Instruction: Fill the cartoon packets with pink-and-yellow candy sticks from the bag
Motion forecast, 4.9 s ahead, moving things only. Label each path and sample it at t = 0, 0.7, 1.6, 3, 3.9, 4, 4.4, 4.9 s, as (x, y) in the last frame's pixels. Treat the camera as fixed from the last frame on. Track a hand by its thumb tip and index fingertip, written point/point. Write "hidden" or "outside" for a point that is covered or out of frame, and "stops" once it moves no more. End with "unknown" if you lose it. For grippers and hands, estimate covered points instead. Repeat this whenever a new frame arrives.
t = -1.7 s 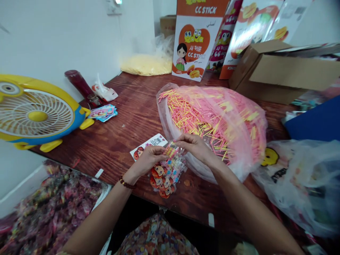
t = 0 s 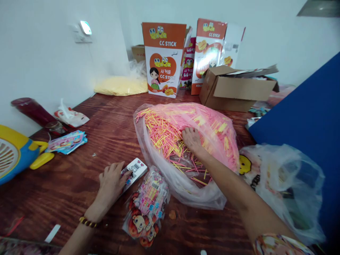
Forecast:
cartoon candy packet: (133, 172) (133, 172) (129, 174) (124, 177) (126, 177) (126, 177) (124, 177) (118, 171)
bunch of pink-and-yellow candy sticks: hidden hidden (180, 154) (182, 161) stops
left hand: (127, 170)/(125, 163) (132, 171)/(131, 165) (132, 167)/(128, 168) (130, 165)/(128, 167) (127, 163)/(129, 165) (125, 163)/(128, 164) (125, 162)/(125, 166) (117, 158)/(117, 159)
right hand: (184, 135)/(184, 135) (182, 142)/(183, 143) (180, 157)/(183, 159) (179, 163)/(179, 162) (180, 162)/(179, 162) (180, 161)/(179, 162) (180, 161)/(181, 164) (179, 161)/(181, 164)

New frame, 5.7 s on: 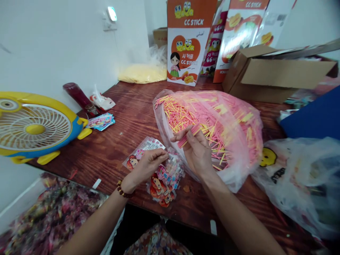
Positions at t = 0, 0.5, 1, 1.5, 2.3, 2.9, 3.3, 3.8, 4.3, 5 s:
cartoon candy packet: (166, 166) (165, 165) (164, 165) (161, 166) (164, 159) (162, 161) (157, 162) (153, 154) (150, 154) (148, 161)
bunch of pink-and-yellow candy sticks: (188, 136) (175, 145) (170, 154) (164, 157) (167, 149) (165, 154) (160, 155) (156, 149) (152, 150) (151, 156)
left hand: (169, 155)/(164, 164) (171, 152)/(170, 157) (172, 148)/(172, 151) (166, 144)/(171, 145) (171, 156)/(172, 152) (172, 157)/(170, 157) (168, 158)/(166, 158) (160, 157)/(160, 155) (157, 158)/(159, 153) (151, 158)/(151, 162)
right hand: (188, 131)/(186, 132) (173, 145)/(168, 140) (177, 147)/(171, 136) (177, 145)/(176, 147) (177, 140)/(176, 138) (174, 146)/(175, 149) (169, 142)/(170, 143) (159, 139)/(167, 144) (156, 139)/(164, 145) (155, 145)/(162, 152)

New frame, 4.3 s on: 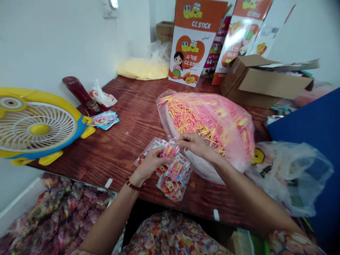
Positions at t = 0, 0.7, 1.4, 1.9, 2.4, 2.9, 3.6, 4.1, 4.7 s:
cartoon candy packet: (167, 156) (163, 162) (178, 170) (176, 173) stops
cartoon candy packet: (149, 152) (149, 152) (149, 152) (149, 152) (152, 151) (153, 151) (155, 155) stops
left hand: (175, 160)/(174, 154) (167, 160)/(165, 163) (173, 175)/(174, 162) (163, 164)/(161, 155) (150, 150)/(146, 145) (153, 148)/(149, 144) (153, 146)/(151, 147) stops
right hand: (174, 143)/(180, 147) (171, 148)/(176, 153) (187, 159)/(186, 160) (215, 139)/(213, 141) (211, 132)/(206, 130) (207, 130)/(205, 129) (209, 131)/(205, 130) (205, 144)/(203, 143) (206, 141)/(203, 141)

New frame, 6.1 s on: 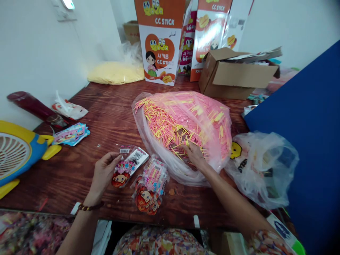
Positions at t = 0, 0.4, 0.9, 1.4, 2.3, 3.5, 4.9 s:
cartoon candy packet: (124, 168) (125, 169) (124, 170) (138, 172) (136, 177) (140, 166) (149, 185)
bunch of pink-and-yellow candy sticks: (186, 142) (186, 145) (184, 146) (177, 143) (160, 137) (144, 157) hidden
left hand: (123, 157)/(122, 156) (125, 157)/(124, 158) (126, 158)/(124, 158) (143, 159)/(140, 162) (142, 164)/(139, 172) (141, 157)/(144, 158) (133, 163)/(133, 158)
right hand: (183, 144)/(185, 150) (182, 147)/(181, 148) (180, 148)/(179, 149) (175, 139)/(173, 140) (155, 136)/(154, 135) (150, 153)/(147, 149) (198, 140)/(196, 142)

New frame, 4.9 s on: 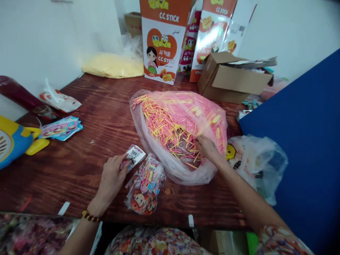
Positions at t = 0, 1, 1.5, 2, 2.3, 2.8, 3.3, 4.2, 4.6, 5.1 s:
cartoon candy packet: (132, 157) (130, 160) (125, 166) (120, 165) (121, 166) (121, 166) (136, 163) (160, 157) (172, 153) (176, 152)
bunch of pink-and-yellow candy sticks: hidden hidden hidden (188, 137) (187, 141) (187, 140) (177, 138) (181, 140) (200, 132) (203, 130)
left hand: (129, 162)/(130, 156) (128, 155)/(126, 155) (124, 153)/(124, 154) (123, 151)/(121, 151) (124, 152)/(123, 150) (125, 152)/(123, 152) (141, 151)/(138, 153) (168, 149)/(162, 154) (177, 146)/(175, 152) (178, 144)/(176, 151)
right hand: (195, 141)/(193, 142) (193, 136)/(189, 136) (184, 137)/(186, 141) (184, 134)/(185, 137) (183, 141)/(183, 141) (183, 142)/(182, 142) (173, 138)/(172, 138) (173, 143)/(175, 147) (199, 128)/(193, 127) (202, 126)/(195, 126)

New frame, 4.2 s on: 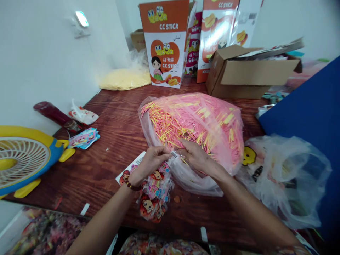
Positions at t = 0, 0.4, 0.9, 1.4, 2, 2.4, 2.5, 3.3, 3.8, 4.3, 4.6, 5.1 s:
cartoon candy packet: (165, 164) (176, 160) (181, 158) (185, 154) (187, 152) (189, 146) (188, 145) (179, 143) (175, 142) (168, 150) (167, 150) (161, 156)
bunch of pink-and-yellow candy sticks: (185, 145) (204, 137) (208, 134) (207, 137) (199, 137) (193, 140) (191, 140) (180, 141) (176, 141) (170, 145) (168, 147) (162, 152)
left hand: (173, 155)/(167, 160) (181, 152)/(180, 158) (183, 149)/(182, 157) (184, 148)/(185, 152) (189, 143)/(189, 144) (191, 138)/(190, 139) (190, 137)/(191, 139) (177, 134)/(180, 133) (173, 135)/(177, 135) (174, 146)/(174, 144) (170, 145)/(170, 148) (166, 155)/(165, 155)
right hand: (177, 149)/(180, 153) (202, 132)/(197, 132) (205, 130)/(198, 130) (205, 133)/(194, 132) (197, 132)/(189, 130) (197, 125)/(184, 127) (201, 123)/(187, 123) (188, 133)/(186, 136) (183, 131)/(181, 136) (176, 134)/(178, 138) (171, 142)/(172, 142) (163, 148)/(169, 152)

